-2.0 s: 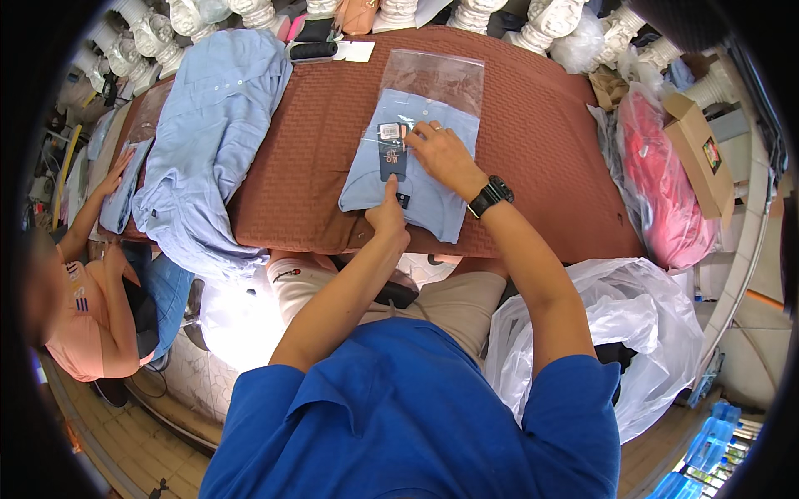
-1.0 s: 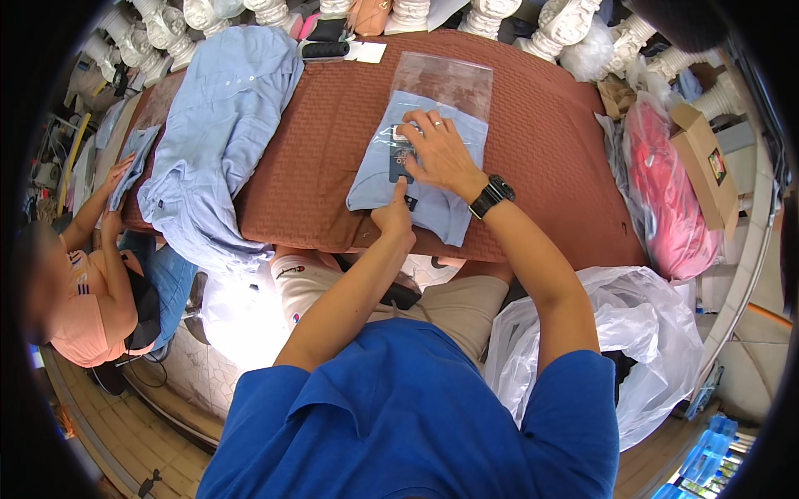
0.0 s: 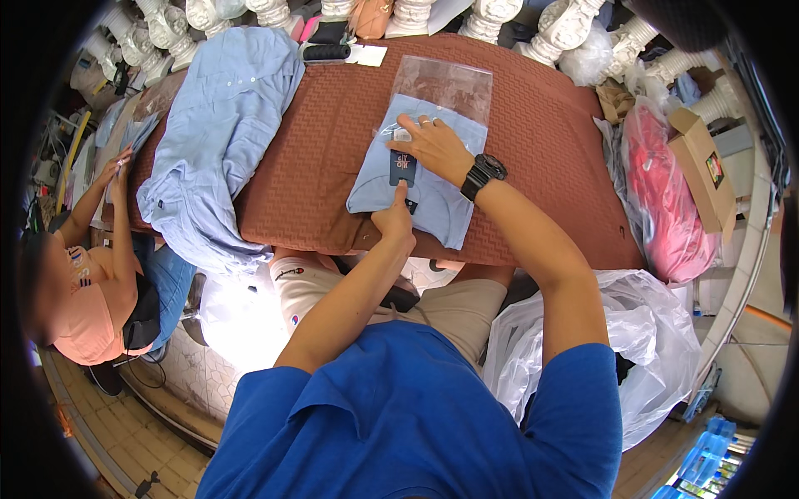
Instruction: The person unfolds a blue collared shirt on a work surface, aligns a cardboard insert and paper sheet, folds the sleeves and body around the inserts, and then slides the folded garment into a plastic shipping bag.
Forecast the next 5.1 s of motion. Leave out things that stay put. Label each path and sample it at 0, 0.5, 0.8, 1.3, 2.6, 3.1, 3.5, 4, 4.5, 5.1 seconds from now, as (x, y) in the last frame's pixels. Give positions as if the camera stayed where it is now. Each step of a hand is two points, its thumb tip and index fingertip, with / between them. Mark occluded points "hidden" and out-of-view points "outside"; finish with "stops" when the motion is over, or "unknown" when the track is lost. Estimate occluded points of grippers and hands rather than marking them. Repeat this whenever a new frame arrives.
folded light blue shirt with tag: (418, 171) (420, 171) (423, 170) (420, 170) (432, 137) (436, 115) (441, 116) (442, 126) (440, 99) (432, 140)
clear plastic bag: (437, 110) (436, 109) (438, 110) (440, 111) (452, 108) (455, 110) (458, 116) (445, 134) (422, 101) (429, 152)
left hand: (404, 181)/(405, 197) (405, 182)/(403, 193) (407, 182)/(405, 182) (405, 182)/(402, 178) (421, 153)/(417, 145) (427, 128)/(427, 123) (428, 125)/(436, 139) (430, 128)/(445, 132) (452, 119)/(439, 90) (433, 197)/(447, 157)
right hand: (411, 145)/(396, 142) (422, 137)/(414, 127) (448, 152)/(447, 147) (479, 153)/(472, 135) (449, 148)/(440, 131) (449, 152)/(442, 132) (446, 164)/(438, 141) (432, 187)/(426, 161) (423, 178)/(426, 145) (434, 226)/(444, 201)

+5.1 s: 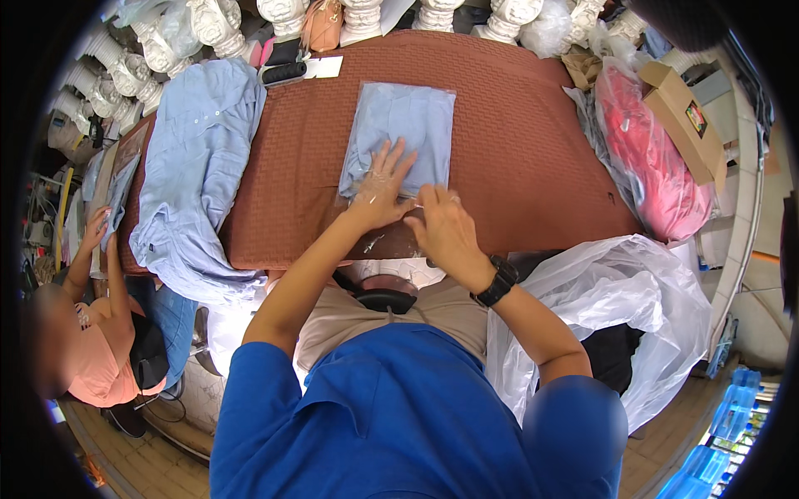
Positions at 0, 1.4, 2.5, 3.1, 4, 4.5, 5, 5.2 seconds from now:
folded light blue shirt with tag: (399, 140) (391, 163) (397, 166) (389, 161) stops
clear plastic bag: (397, 152) (389, 175) stops
left hand: (411, 196)/(417, 153) (392, 214)/(404, 190) (421, 216)/(425, 210) (396, 228)/(408, 197) (393, 218)/(401, 190) (401, 251)/(403, 229) (390, 178)/(392, 147) (388, 190)/(392, 157)
right hand: (413, 225)/(418, 199) (446, 178)/(445, 158) (452, 208)/(447, 187) (410, 254)/(408, 241) (385, 285)/(392, 251) (406, 221)/(410, 206) (393, 172)/(397, 144) (394, 180)/(397, 149)

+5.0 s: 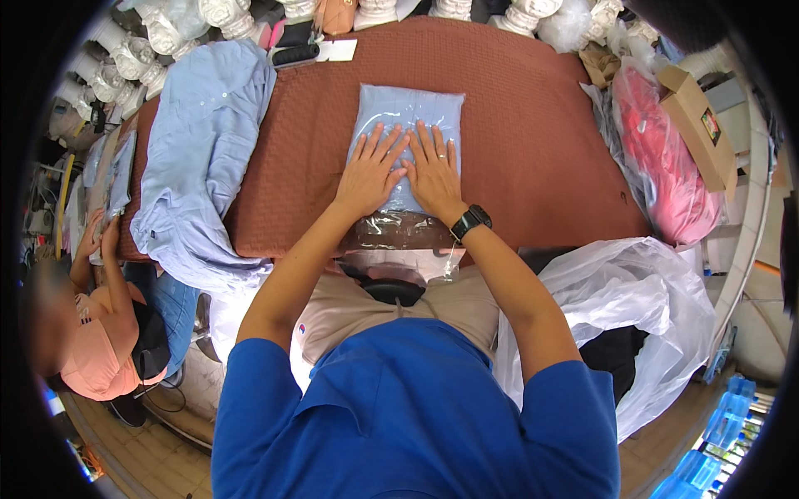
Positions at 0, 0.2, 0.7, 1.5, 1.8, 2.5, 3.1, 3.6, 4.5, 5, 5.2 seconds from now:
folded light blue shirt with tag: (404, 146) (406, 144) (404, 133) (406, 136) (406, 136) (408, 138) (407, 137) (406, 137) (404, 130) stops
clear plastic bag: (404, 160) (405, 158) (405, 152) (405, 154) (405, 154) (408, 139) (407, 139) (406, 138) (404, 131) stops
left hand: (405, 165)/(408, 133) (402, 177)/(409, 143) (366, 204)/(378, 175) (350, 208)/(356, 199) (346, 200)/(350, 193) (349, 176)/(347, 181) (349, 172)/(346, 180) (352, 169)/(344, 178) (393, 153)/(395, 121) (392, 153)/(395, 122) unknown
right hand: (408, 159)/(413, 130) (409, 167)/(413, 136) (445, 187)/(436, 159) (463, 222)/(453, 208) (464, 216)/(458, 209) (462, 188)/(462, 194) (462, 181)/(466, 190) (460, 170)/(468, 182) (402, 147)/(415, 119) (400, 146)/(415, 119) unknown

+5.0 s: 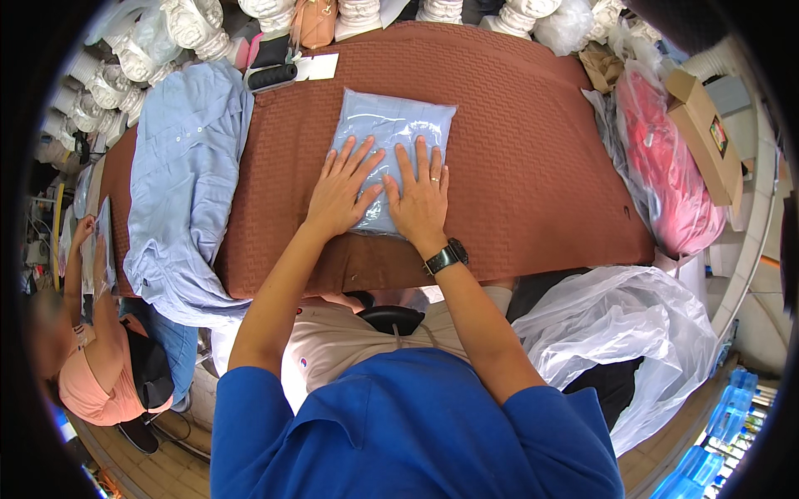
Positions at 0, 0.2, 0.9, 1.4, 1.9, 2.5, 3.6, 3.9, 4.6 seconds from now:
folded light blue shirt with tag: (392, 160) (392, 160) (392, 161) (392, 167) (392, 167) (392, 169) (422, 92) (417, 149) (417, 149)
clear plastic bag: (392, 160) (392, 160) (392, 161) (392, 167) (392, 167) (392, 169) (422, 92) (417, 149) (417, 149)

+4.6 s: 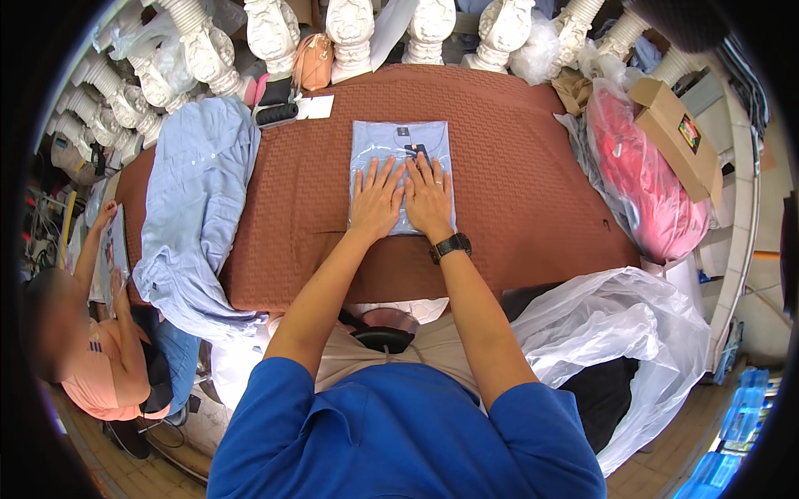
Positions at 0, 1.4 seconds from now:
folded light blue shirt with tag: (402, 177) (486, 36)
clear plastic bag: (402, 177) (486, 36)
right hand: (409, 181)/(412, 160) (509, 44)/(519, 34)

